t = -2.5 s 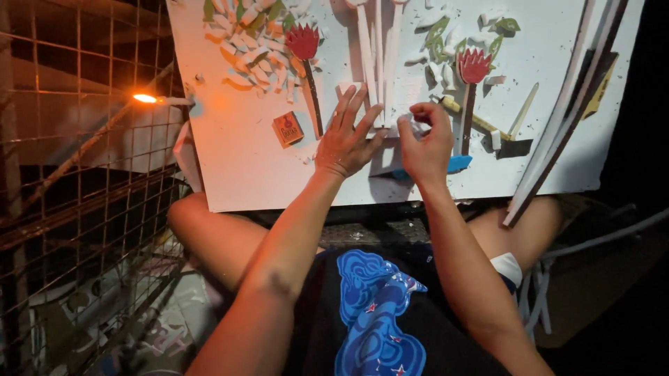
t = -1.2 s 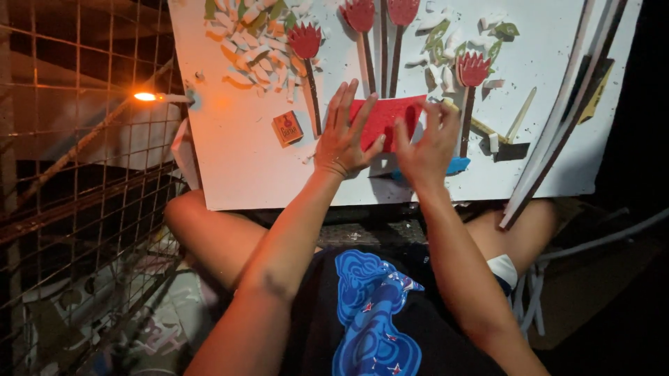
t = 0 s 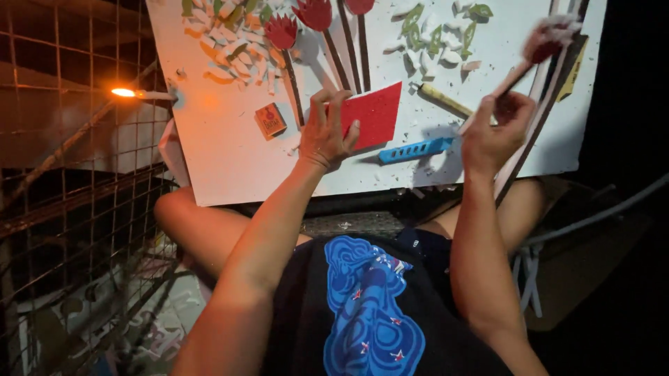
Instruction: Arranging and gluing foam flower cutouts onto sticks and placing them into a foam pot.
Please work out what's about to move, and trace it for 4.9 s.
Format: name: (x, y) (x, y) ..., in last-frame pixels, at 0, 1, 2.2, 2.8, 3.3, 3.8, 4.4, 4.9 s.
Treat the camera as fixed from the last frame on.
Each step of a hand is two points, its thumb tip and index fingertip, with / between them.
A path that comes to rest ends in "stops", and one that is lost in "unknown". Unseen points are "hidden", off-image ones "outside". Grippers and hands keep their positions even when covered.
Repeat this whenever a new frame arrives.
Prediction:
red foam pot with three flowers attached: (368, 118) (341, 123) (360, 133) (358, 138) (359, 121) (352, 121) (356, 130) (356, 132)
red foam flower on a brown stem: (528, 63) (514, 69) (430, 68) (397, 73) (390, 55) (388, 53) (394, 63) (390, 73)
blue utility knife: (415, 151) (501, 73) (489, 82) stops
left hand: (356, 124)/(350, 94) (323, 127)/(319, 98) (360, 136)/(332, 95) (362, 141)/(343, 110) (354, 126)/(343, 93) (361, 126)/(340, 88) (362, 134)/(341, 100) (361, 136)/(341, 102)
right hand: (491, 101)/(504, 96) (501, 99)/(521, 91) (406, 100)/(409, 88) (382, 104)/(384, 96) (479, 60)/(460, 51) (301, 254)/(301, 247) (389, 86)/(386, 81) (385, 94)/(385, 89)

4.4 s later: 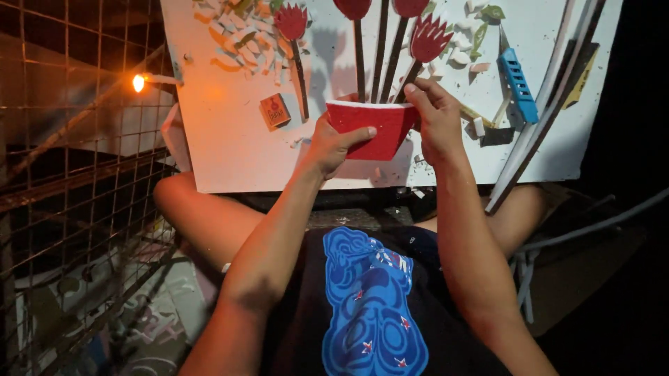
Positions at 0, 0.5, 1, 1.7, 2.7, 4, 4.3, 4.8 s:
red foam pot with three flowers attached: (372, 129) (371, 131) (370, 133) (369, 133) (366, 128) (364, 119) stops
red foam flower on a brown stem: (418, 64) (414, 73) (412, 73) (409, 75) (403, 68) (396, 63) stops
left hand: (378, 133)/(359, 97) (377, 135)/(358, 99) (376, 136)/(358, 101) (375, 137)/(356, 101) (370, 131)/(351, 100) (365, 130)/(350, 121) (366, 132)/(357, 121) (363, 132)/(357, 121)
right hand: (409, 86)/(406, 81) (405, 94)/(405, 89) (404, 93)/(404, 88) (403, 96)/(402, 91) (382, 113)/(393, 90) (531, 99)/(536, 94) (520, 96)/(532, 75) (488, 73)/(490, 69)

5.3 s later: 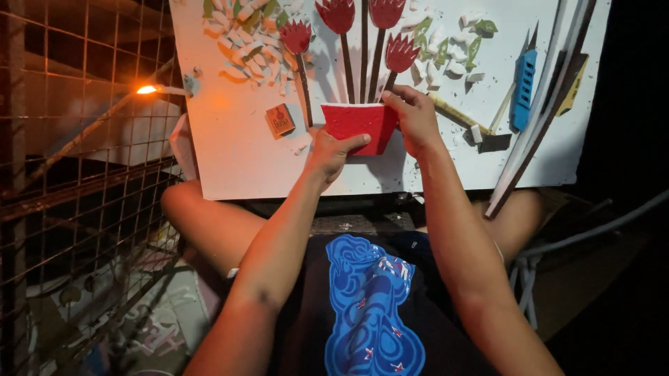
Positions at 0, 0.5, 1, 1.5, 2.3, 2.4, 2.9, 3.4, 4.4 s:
thin translucent glue stick: (503, 107) (503, 107) (503, 107) (503, 107) (173, 111) (172, 109) (172, 106) (174, 105) (404, 89)
right hand: (385, 93)/(384, 87) (385, 93)/(383, 89) (462, 93)/(461, 90) (511, 126)/(527, 108) (205, 126)/(206, 132) (201, 123)/(205, 127) (199, 123)/(202, 123) (200, 115)/(201, 125) (419, 94)/(417, 90)

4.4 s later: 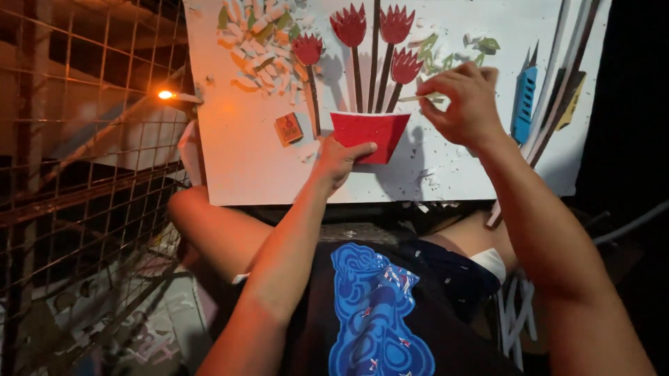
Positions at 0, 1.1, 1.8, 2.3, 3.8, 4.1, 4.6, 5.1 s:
thin translucent glue stick: (412, 98) (404, 113) (403, 113) (404, 118) (402, 120) hidden hidden hidden
left hand: (370, 148)/(364, 138) (371, 151)/(366, 137) (377, 156)/(362, 136) (378, 156)/(363, 136) (376, 159)/(362, 140) (374, 157)/(359, 138) (374, 157)/(360, 137) (378, 152)/(363, 132)
right hand: (422, 102)/(420, 98) (409, 110)/(408, 110) (408, 112)/(410, 115) (404, 113)/(405, 117) (413, 119)/(403, 121) (427, 138)/(422, 141) (400, 103)/(399, 100) (405, 104)/(403, 101)

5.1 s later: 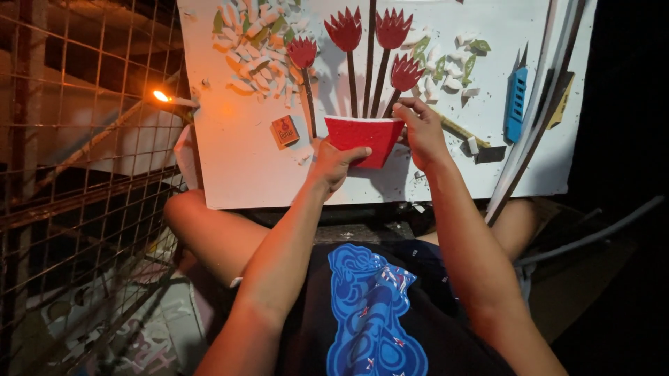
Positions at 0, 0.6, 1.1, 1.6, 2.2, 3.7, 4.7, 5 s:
red foam pot with three flowers attached: (364, 141) (364, 140) (364, 138) (364, 138) (363, 136) (370, 125) (371, 134) (369, 133)
red foam flower on a brown stem: (398, 92) (397, 90) (396, 87) (397, 89) (396, 87) (413, 71) (414, 82) (415, 82)
left hand: (372, 153)/(358, 133) (372, 151)/(356, 133) (371, 150)/(355, 133) (371, 151)/(355, 133) (373, 150)/(356, 134) (372, 161)/(359, 134) (373, 160)/(363, 149) (369, 162)/(360, 149)
right hand: (398, 105)/(396, 102) (396, 105)/(394, 101) (385, 116)/(390, 99) (381, 125)/(391, 101) (380, 125)/(386, 104) (389, 115)/(399, 96) (390, 128)/(398, 108) (390, 127)/(398, 106)

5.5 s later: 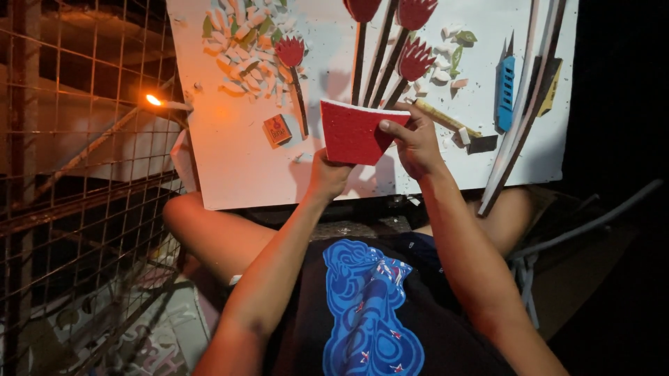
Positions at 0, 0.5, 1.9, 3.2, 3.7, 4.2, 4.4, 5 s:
red foam pot with three flowers attached: (362, 134) (373, 126) (367, 135) (368, 133) (365, 134) (365, 134) (365, 134) (368, 128)
red foam flower on a brown stem: (405, 81) (418, 74) (405, 80) (410, 75) stops
red foam flower on a brown stem: (295, 78) (295, 78) (295, 78) (339, 76) (335, 79) (333, 81) (333, 81) (339, 78)
left hand: (361, 162)/(353, 152) (362, 180)/(357, 169) (367, 133)/(354, 124) (338, 122)/(339, 116) (336, 124)/(338, 121) (339, 127)/(339, 125) (339, 127)/(339, 123) (350, 130)/(344, 114)
right hand: (380, 126)/(388, 105) (388, 120)/(397, 100) (383, 129)/(392, 104) (389, 121)/(398, 102) (385, 123)/(397, 101) stops

